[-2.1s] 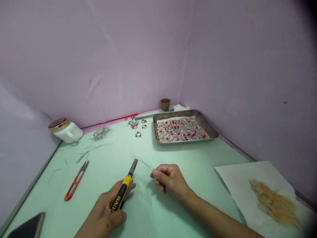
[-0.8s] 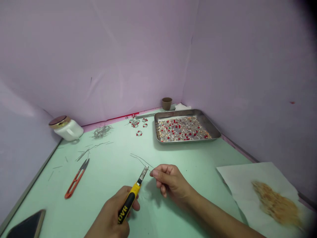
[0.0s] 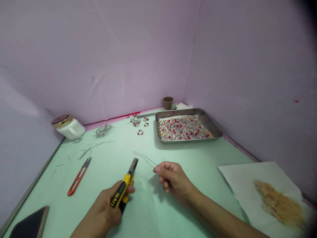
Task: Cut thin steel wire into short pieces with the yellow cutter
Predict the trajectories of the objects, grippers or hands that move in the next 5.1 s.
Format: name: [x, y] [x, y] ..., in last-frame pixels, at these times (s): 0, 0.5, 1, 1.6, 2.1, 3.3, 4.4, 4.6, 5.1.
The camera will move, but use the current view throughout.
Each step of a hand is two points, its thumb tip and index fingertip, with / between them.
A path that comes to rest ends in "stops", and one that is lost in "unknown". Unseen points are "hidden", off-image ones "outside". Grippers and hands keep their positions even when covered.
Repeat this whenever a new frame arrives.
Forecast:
yellow and black cutter pliers: [127, 181] [124, 178] [141, 190] [135, 187] [135, 188] [140, 189] [112, 176] [123, 181] [125, 182]
left hand: [116, 215]/[131, 193] [119, 208]/[121, 195] [125, 235]/[135, 214] [126, 220]/[130, 210] [127, 219]/[131, 210] [129, 223]/[139, 207] [109, 204]/[118, 187] [113, 215]/[128, 193] [116, 218]/[121, 203]
right hand: [154, 169]/[156, 173] [155, 167]/[158, 172] [158, 170]/[154, 174] [156, 165]/[148, 176] [153, 170]/[151, 172] [153, 171]/[155, 176] [153, 176]/[157, 179] stops

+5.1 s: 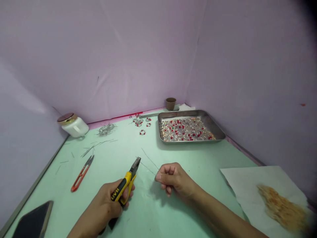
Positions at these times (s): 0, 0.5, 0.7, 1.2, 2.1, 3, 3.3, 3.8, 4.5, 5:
yellow and black cutter pliers: [128, 179] [129, 180] [133, 183] [131, 183] [105, 167] [99, 174] stops
bent thin steel wire: [149, 164] [152, 161] [150, 163] [151, 162] [149, 163] [150, 186] [150, 199] [160, 213] [165, 228] [146, 207]
left hand: [119, 214]/[123, 200] [118, 212]/[132, 191] [121, 220]/[138, 198] [115, 220]/[135, 193] [107, 182]/[110, 177] [154, 194]/[157, 215] [140, 191]/[143, 191] [141, 205]/[149, 212] [139, 216]/[151, 222] [137, 201]/[141, 210]
right hand: [155, 177]/[159, 181] [157, 175]/[160, 178] [157, 176]/[159, 179] [158, 174]/[158, 178] [155, 176]/[155, 180] [149, 182]/[148, 186] [150, 187]/[147, 194] [149, 206]/[148, 216] [154, 220]/[151, 227] [151, 210]/[155, 222]

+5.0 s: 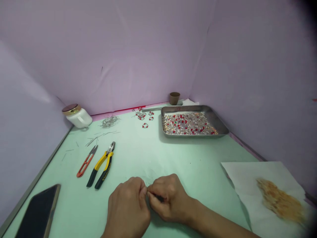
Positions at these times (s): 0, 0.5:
left hand: [140, 187]/[144, 194] [146, 179]/[149, 186]
right hand: [153, 195]/[157, 206] [149, 180]/[148, 193]

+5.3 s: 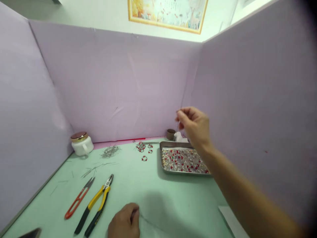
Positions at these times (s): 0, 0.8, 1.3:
bent thin steel wire: [178, 119] [146, 219] [143, 213]
left hand: [136, 212]/[140, 212] [138, 208]/[138, 218] [129, 204]/[129, 205]
right hand: [179, 114]/[176, 116] [151, 226]/outside [152, 220]/[151, 232]

